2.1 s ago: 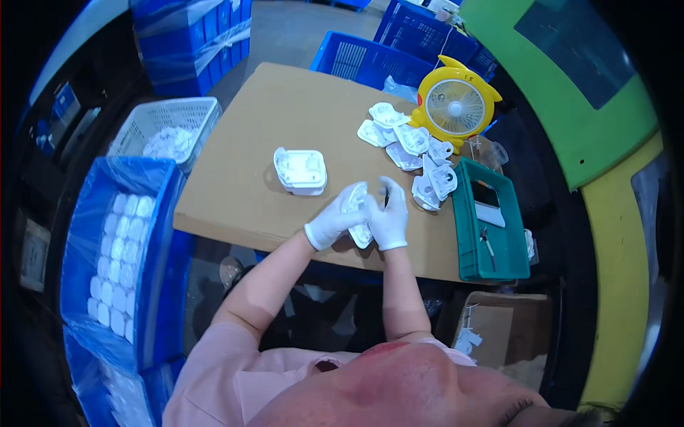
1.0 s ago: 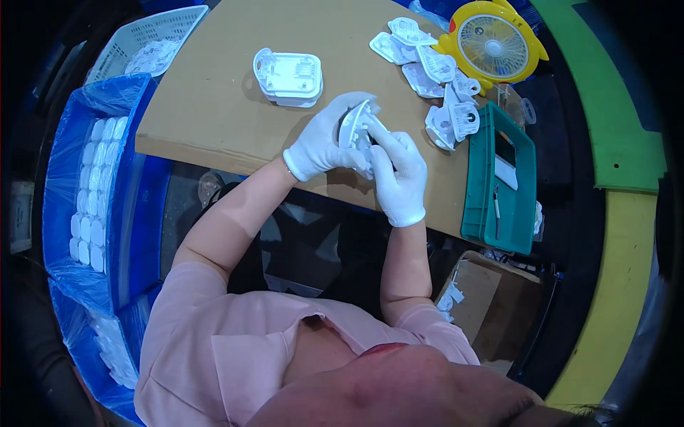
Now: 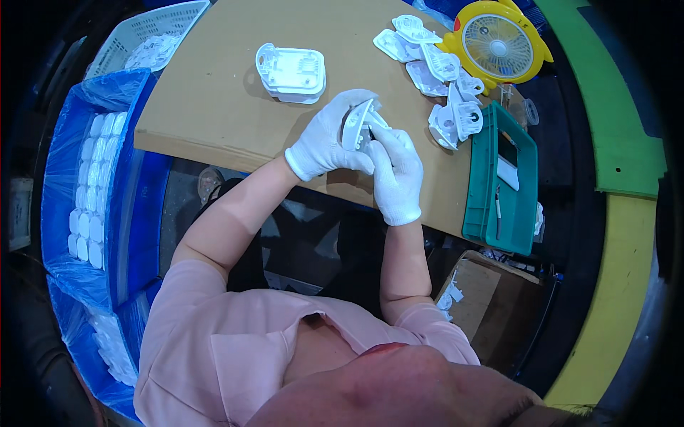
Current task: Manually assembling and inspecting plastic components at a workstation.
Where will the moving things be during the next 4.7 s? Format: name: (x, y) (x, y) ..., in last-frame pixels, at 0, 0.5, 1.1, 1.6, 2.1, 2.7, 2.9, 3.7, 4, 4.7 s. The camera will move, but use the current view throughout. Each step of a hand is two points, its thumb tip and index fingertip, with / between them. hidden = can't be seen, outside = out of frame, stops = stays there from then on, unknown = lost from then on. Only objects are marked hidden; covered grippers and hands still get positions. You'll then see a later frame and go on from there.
white plastic cover with ring tab: (359, 128) (360, 130) (363, 135) (365, 134) (349, 137) (354, 124) (382, 130) (344, 101) (291, 64) (284, 64)
thin black trimming knife: hidden hidden hidden hidden (407, 153) (405, 162) (405, 155) (355, 87) (333, 63) (325, 60)
left hand: (376, 171)/(373, 98) (377, 175)/(372, 102) (373, 183)/(372, 104) (373, 167)/(367, 92) (311, 98)/(365, 96) (301, 94)/(355, 84) (368, 129)/(383, 113) (359, 110)/(365, 102) (376, 155)/(384, 159) (382, 156)/(389, 153)
right hand: (373, 146)/(369, 127) (374, 149)/(368, 126) (379, 147)/(366, 133) (392, 134)/(387, 124) (382, 144)/(385, 130) (360, 143)/(393, 119) (379, 132)/(394, 117) (333, 143)/(365, 82) (321, 99)/(317, 44) (310, 102)/(307, 40)

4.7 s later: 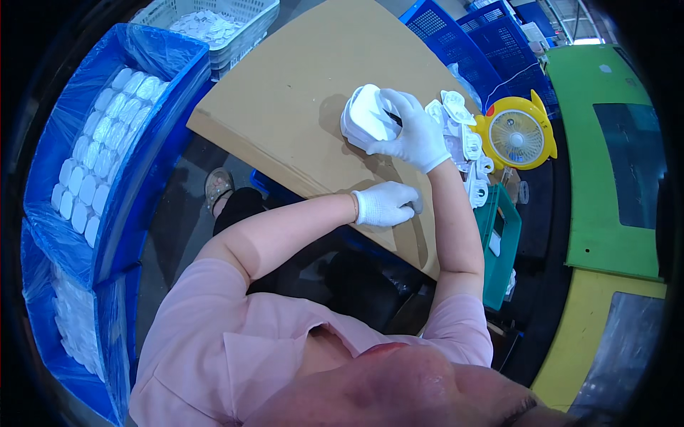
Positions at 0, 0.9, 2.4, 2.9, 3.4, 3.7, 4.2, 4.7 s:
thin black trimming knife: (394, 118) (391, 122) (425, 212) (412, 200) (400, 196) (402, 198) (400, 195) (400, 192)
left hand: (410, 212)/(414, 211) (410, 212)/(413, 211) (415, 225)/(430, 163) (405, 215)/(404, 153) (400, 217)/(411, 163) (399, 216)/(414, 167) (395, 208)/(412, 165) (394, 206)/(412, 168)
right hand: (369, 150)/(384, 93) (373, 144)/(391, 89) (407, 200)/(421, 184) (413, 205)/(420, 184) (400, 204)/(403, 188) (402, 205)/(400, 190) (400, 204)/(402, 185) (398, 201)/(399, 184)

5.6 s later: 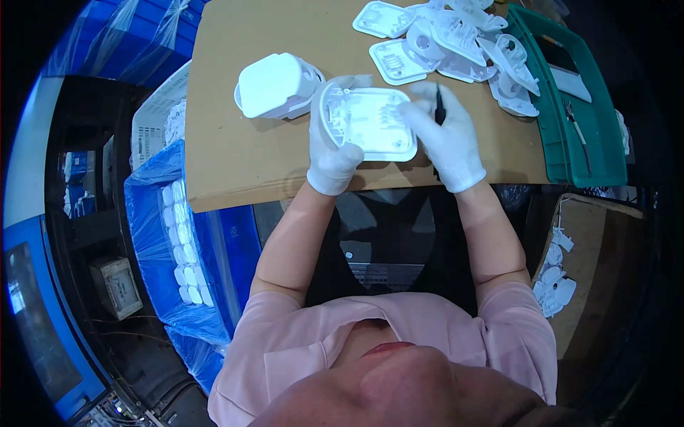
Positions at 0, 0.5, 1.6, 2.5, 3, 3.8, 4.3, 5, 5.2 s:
white plastic cover with ring tab: (371, 124) (274, 80) (260, 83) stops
white plastic cover with ring tab: (383, 20) (383, 20) (384, 21) (390, 113) (369, 106) stops
thin black trimming knife: (440, 115) (358, 57) (405, 3) (428, 118) (389, 116) (375, 128) (374, 127) (382, 119) (422, 139)
left hand: (362, 149)/(347, 78) (424, 161)/(412, 119) (431, 152)/(423, 116) (425, 143)/(376, 74) (406, 145)/(360, 79) (406, 140)/(351, 84) (405, 143)/(348, 91) (406, 145)/(351, 87) (405, 149)/(348, 83)
right hand: (404, 104)/(407, 98) (314, 48)/(334, 47) (395, 8)/outside (390, 113)/(394, 108) (400, 122)/(389, 106) (381, 136)/(369, 118) (380, 136)/(369, 117) (384, 131)/(373, 111) (393, 139)/(393, 124)

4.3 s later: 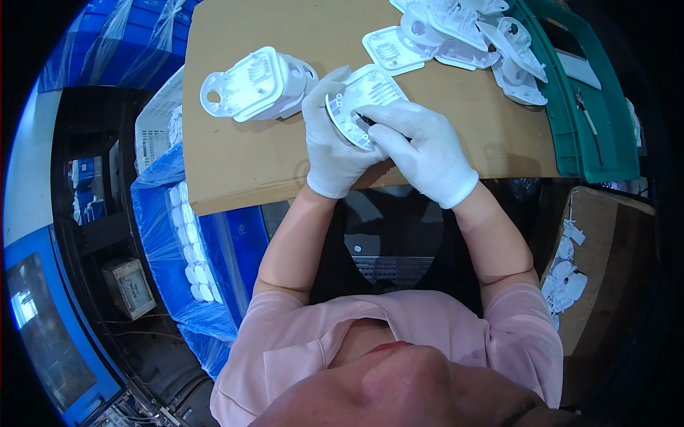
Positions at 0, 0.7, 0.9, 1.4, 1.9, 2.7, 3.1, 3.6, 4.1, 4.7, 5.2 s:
white plastic cover with ring tab: (366, 102) (365, 103) (364, 104) (371, 111) (323, 52) (245, 71) (236, 80) stops
white plastic cover with ring tab: (394, 50) (394, 50) (394, 50) (394, 50) hidden hidden hidden (393, 49) (393, 74) (365, 104) (353, 130)
thin black trimming knife: (371, 122) (379, 112) (421, 133) (407, 144) (396, 115) (340, 73) (349, 67) (412, 62) (418, 84) (421, 110) (430, 110)
left hand: (406, 136)/(341, 84) (407, 138)/(344, 80) (404, 144)/(341, 76) (403, 135)/(358, 82) (304, 136)/(245, 123) (223, 125)/(218, 84) (230, 123)/(227, 86) (365, 144)/(323, 121) (393, 122)/(374, 99) (409, 143)/(339, 62) (295, 111)/(380, 89)
right hand: (378, 131)/(365, 111) (382, 125)/(369, 105) (390, 134)/(390, 118) (373, 137)/(379, 127) (394, 51)/(375, 57) (293, 41)/(299, 50) (306, 43)/(312, 46) (400, 71)/(411, 53) (410, 83)/(414, 73) (385, 99)/(382, 97) (398, 88)/(388, 74)

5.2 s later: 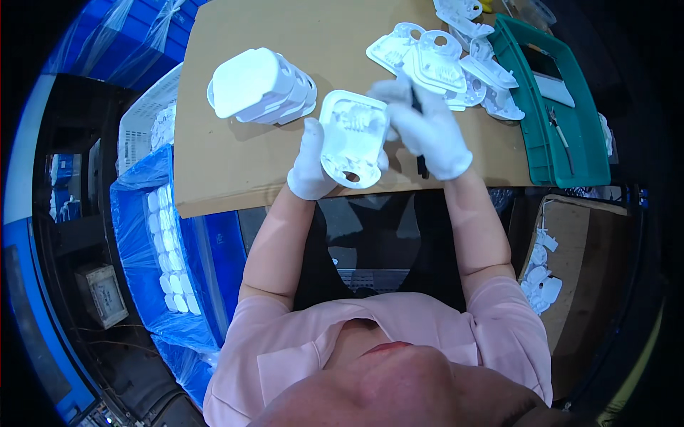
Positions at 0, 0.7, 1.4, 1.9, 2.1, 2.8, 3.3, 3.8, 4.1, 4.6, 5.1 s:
white plastic cover with ring tab: (353, 136) (361, 112) (364, 111) (365, 110) (364, 110) (363, 110) (361, 107) (360, 112) (272, 121) (221, 81) (231, 82)
thin black trimming knife: (418, 123) (389, 126) (361, 131) (361, 130) (360, 130) (361, 126) (377, 138) (411, 134) (425, 118) (373, 154) (372, 149)
left hand: (300, 115)/(375, 102) (387, 150)/(341, 95) (384, 144)/(345, 100) (383, 143)/(342, 103) (382, 142)/(343, 102) (375, 141)/(340, 105) (377, 143)/(337, 98) (385, 152)/(335, 95) (307, 154)/(228, 109) (215, 107)/(196, 67) (221, 107)/(205, 66)
right hand: (391, 102)/(382, 89) (406, 106)/(406, 86) (370, 140)/(358, 121) (366, 138)/(357, 123) (365, 139)/(357, 123) (369, 136)/(359, 121) (355, 144)/(362, 119) (383, 121)/(385, 100) (405, 102)/(402, 85) (345, 143)/(332, 153) (343, 142)/(331, 148)

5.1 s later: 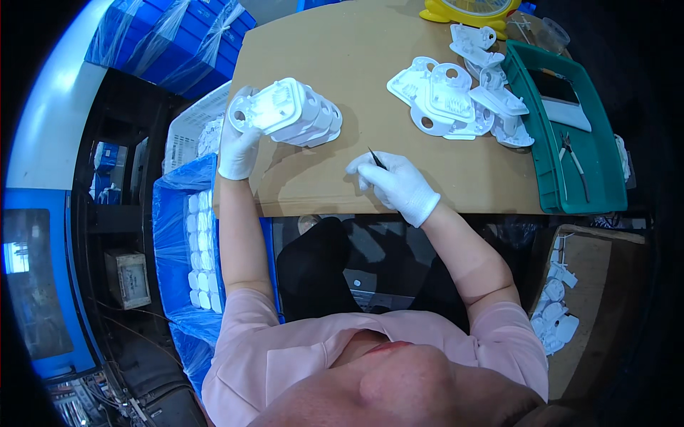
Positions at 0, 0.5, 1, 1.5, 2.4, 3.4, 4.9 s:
white plastic cover with ring tab: (449, 94) (449, 94) (449, 94) (440, 92) (432, 112) (397, 127) (399, 128)
thin black trimming knife: (386, 175) (384, 170) (433, 169) (443, 175) (458, 167) (394, 150) (394, 149)
left hand: (261, 128)/(250, 91) (258, 127)/(246, 90) (365, 104)/(350, 78) (419, 64)/(403, 64) (404, 105)/(384, 110) (399, 158)/(385, 102) (402, 161)/(384, 112)
right hand: (360, 167)/(351, 172) (361, 168)/(353, 172) (424, 137)/(413, 136) (445, 132)/(436, 133) (462, 124)/(462, 130) (403, 159)/(394, 136) (398, 158)/(391, 138)

